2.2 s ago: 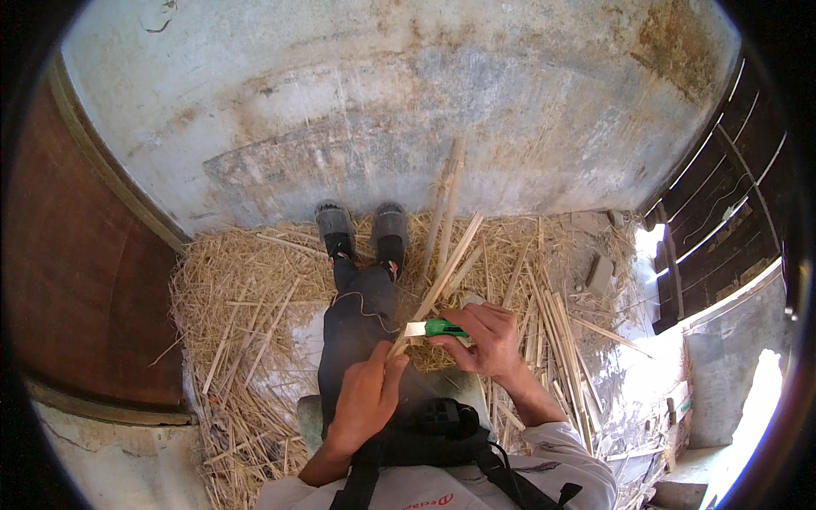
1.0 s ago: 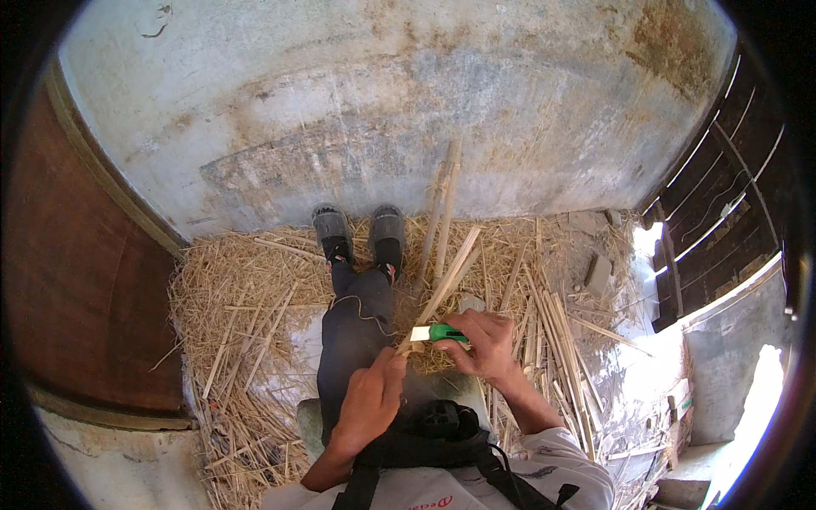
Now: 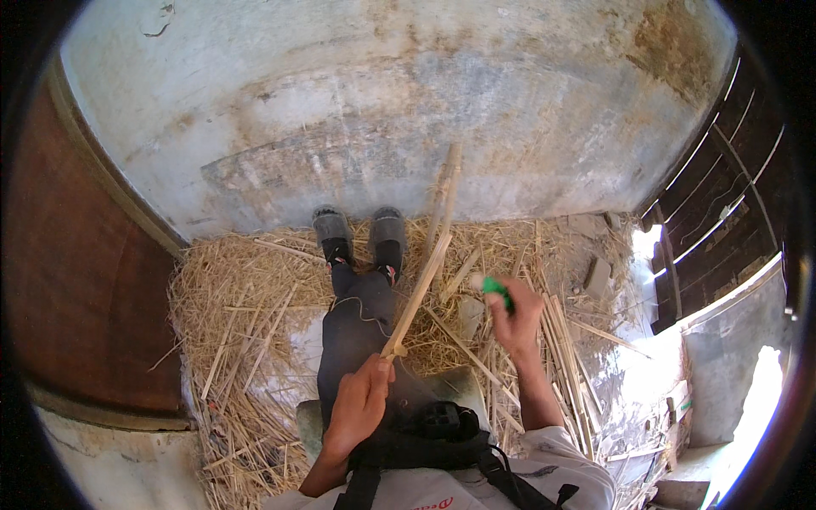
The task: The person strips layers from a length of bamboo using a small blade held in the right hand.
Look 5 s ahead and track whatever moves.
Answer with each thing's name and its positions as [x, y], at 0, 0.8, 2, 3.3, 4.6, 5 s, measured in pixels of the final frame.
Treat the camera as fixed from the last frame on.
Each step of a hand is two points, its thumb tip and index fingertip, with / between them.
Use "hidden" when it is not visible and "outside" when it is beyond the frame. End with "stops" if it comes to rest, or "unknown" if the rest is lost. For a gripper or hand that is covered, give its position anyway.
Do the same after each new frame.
green utility knife: [495, 289] [444, 328] [448, 329] [469, 329] [521, 264] [468, 304]
flat bamboo strip: [393, 348] [411, 341] [413, 342] [402, 341] [343, 327] [160, 280]
left hand: [383, 362]/[390, 379] [407, 358]/[399, 366] [407, 360]/[402, 366] [406, 357]/[397, 347] [336, 347]/[341, 338] [177, 279]/[190, 266]
right hand: [485, 292]/[491, 281] [436, 339]/[448, 318] [438, 341]/[450, 320] [455, 338]/[465, 316] [520, 269]/[521, 262] [472, 314]/[465, 305]

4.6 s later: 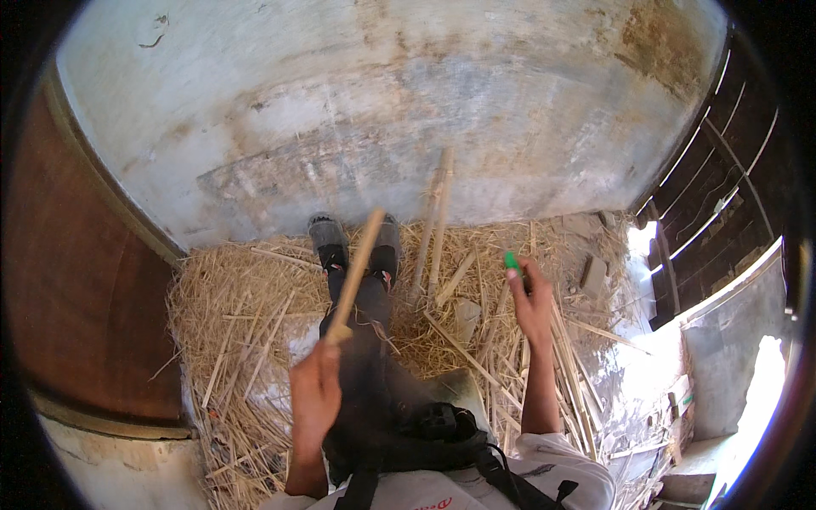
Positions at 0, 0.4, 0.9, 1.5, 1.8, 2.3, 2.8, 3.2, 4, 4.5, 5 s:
green utility knife: [513, 264] [461, 306] [425, 332] [444, 337] [436, 330] [399, 325] [321, 291] [333, 297] [319, 305] [353, 322] [377, 329]
flat bamboo strip: [338, 331] [158, 288] [339, 273] [403, 258] [441, 225] [417, 233] [370, 286] [381, 281] [387, 322] [418, 314] [413, 312]
left hand: [331, 351]/[337, 342] [174, 287]/[186, 274] [305, 265]/[330, 262] [394, 310]/[400, 296] [424, 344]/[423, 326] [404, 328]/[406, 325] [360, 291]/[340, 299] [371, 299]/[349, 307] [379, 320]/[344, 318] [370, 324]/[371, 323] [387, 333]/[377, 325]
right hand: [512, 270]/[514, 263] [465, 316]/[458, 307] [430, 341]/[420, 321] [443, 331]/[431, 329] [432, 335]/[437, 321] [437, 327]/[461, 296] [431, 341]/[430, 310] [431, 340]/[429, 311] [416, 364]/[413, 329] [429, 344]/[428, 322] [435, 345]/[432, 326]

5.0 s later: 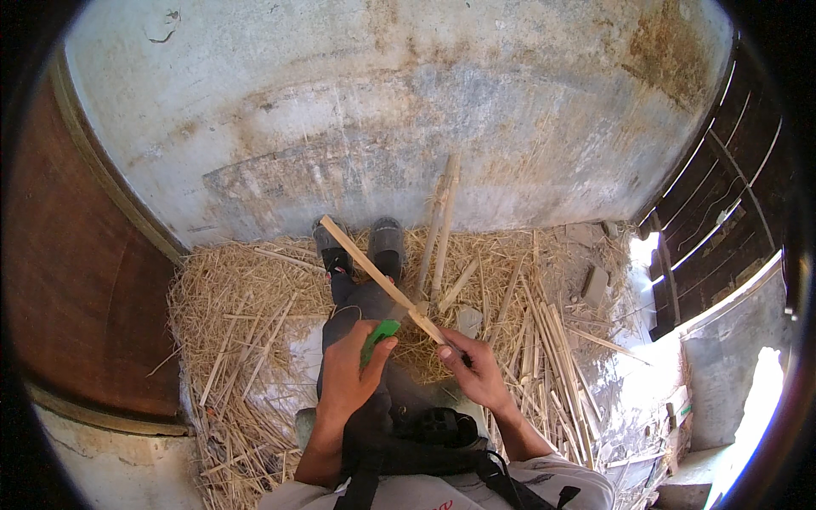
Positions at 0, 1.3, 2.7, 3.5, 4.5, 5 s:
green utility knife: [383, 333] [383, 329] [399, 336] [400, 331] [408, 342] [404, 322]
flat bamboo strip: [418, 317] [418, 320] [431, 323] [433, 323] [443, 329] [445, 329]
left hand: [393, 337]/[383, 329] [394, 335]/[389, 308] [401, 340]/[395, 316] [387, 323]/[373, 299] [414, 350]/[405, 325] [406, 329]/[398, 307]
right hand: [439, 351]/[436, 332] [440, 351]/[433, 339] [448, 358]/[447, 340] [448, 360]/[444, 343] [460, 359]/[459, 344] [463, 353]/[462, 340]

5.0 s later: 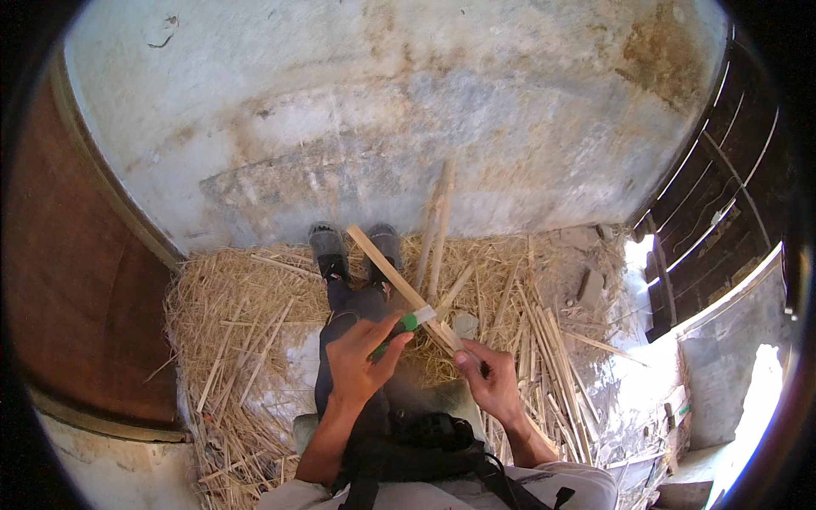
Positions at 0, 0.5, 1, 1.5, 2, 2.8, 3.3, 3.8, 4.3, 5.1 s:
green utility knife: [402, 326] [289, 285] [360, 310] [357, 317] [352, 314] [404, 347] [402, 349] [380, 322] [319, 318] [392, 340]
flat bamboo strip: [442, 333] [459, 349] [435, 347] [423, 355] [424, 356] [437, 346] [435, 348] [431, 353] [431, 344] [426, 342]
left hand: [404, 334]/[395, 312] [287, 279]/[292, 268] [390, 313]/[391, 293] [395, 318]/[395, 305] [378, 311]/[388, 299] [407, 361]/[401, 331] [405, 358]/[398, 336] [361, 321]/[351, 309] [323, 317]/[315, 307] [396, 351]/[385, 332]
right hand: [461, 356]/[459, 344] [468, 371]/[467, 362] [448, 373]/[444, 361] [434, 372]/[427, 370] [441, 361]/[420, 361] [446, 356]/[442, 337] [445, 365]/[445, 346] [443, 373]/[442, 355] [445, 363]/[443, 341] [440, 359]/[437, 340]

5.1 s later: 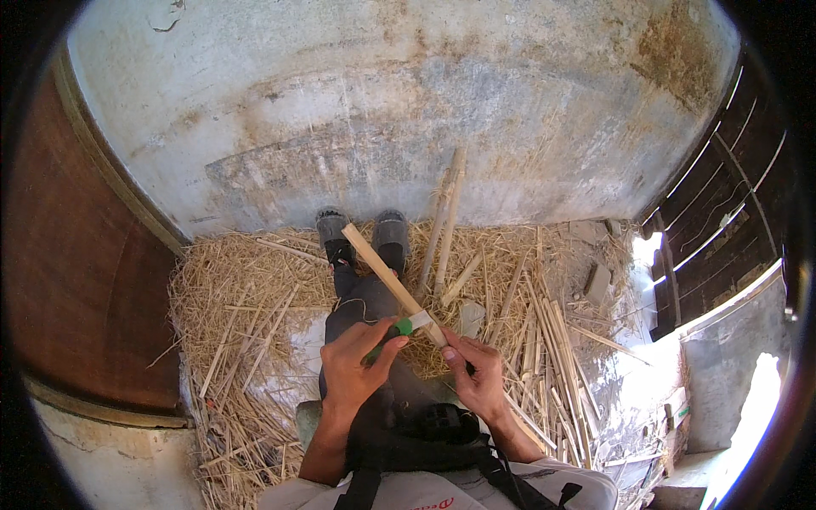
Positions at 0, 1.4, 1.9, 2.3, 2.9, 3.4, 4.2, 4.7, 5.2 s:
green utility knife: [399, 329] [402, 331] [381, 303] [326, 287] [412, 326] [352, 304] [415, 336] [345, 271] [363, 300]
flat bamboo strip: [433, 331] [436, 330] [437, 338] [455, 332] [443, 334] [453, 344] [447, 343] [439, 359] [453, 341]
left hand: [402, 341]/[393, 321] [408, 340]/[397, 319] [373, 308]/[358, 292] [330, 295]/[320, 285] [409, 335]/[398, 315] [354, 310]/[344, 295] [416, 350]/[409, 326] [348, 283]/[335, 268] [386, 305]/[380, 290]
right hand: [447, 350]/[444, 330] [448, 346]/[446, 322] [452, 356]/[447, 338] [466, 348]/[463, 332] [455, 350]/[450, 334] [466, 358]/[455, 349] [460, 353]/[443, 353] [459, 373]/[442, 372] [472, 348]/[445, 354]

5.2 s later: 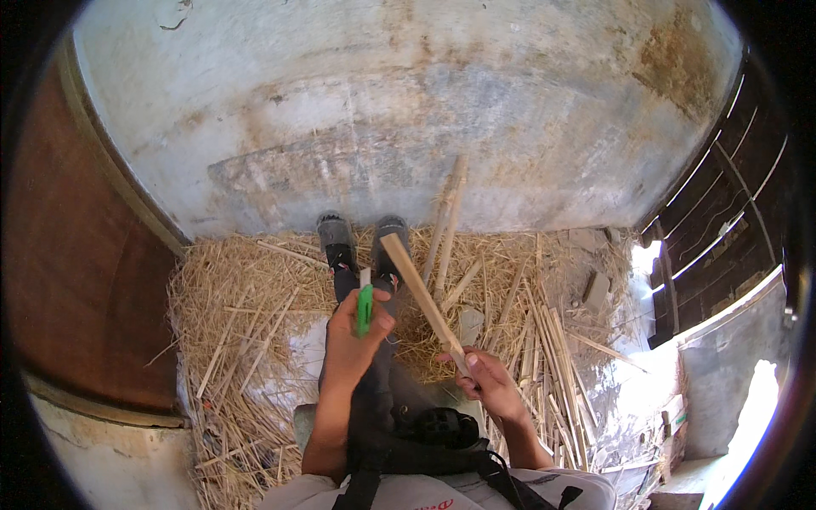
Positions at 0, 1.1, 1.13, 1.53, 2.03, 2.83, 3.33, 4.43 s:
green utility knife: [365, 305] [374, 319] [373, 320] [377, 325] [363, 319] [307, 301] [357, 319] [410, 343]
flat bamboo strip: [453, 347] [428, 343] [428, 344] [426, 342] [417, 338] [380, 326] [430, 345] [449, 336]
left hand: [387, 310]/[381, 295] [413, 323]/[403, 312] [413, 323]/[404, 312] [419, 328]/[411, 322] [404, 322]/[395, 318] [348, 301]/[339, 296] [404, 323]/[393, 311] [413, 355]/[407, 325]
right hand: [472, 354]/[444, 360] [455, 356]/[447, 336] [457, 352]/[449, 331] [430, 339]/[428, 325] [456, 330]/[458, 329] [460, 348]/[453, 322] [439, 349]/[419, 357] [457, 344]/[448, 337]

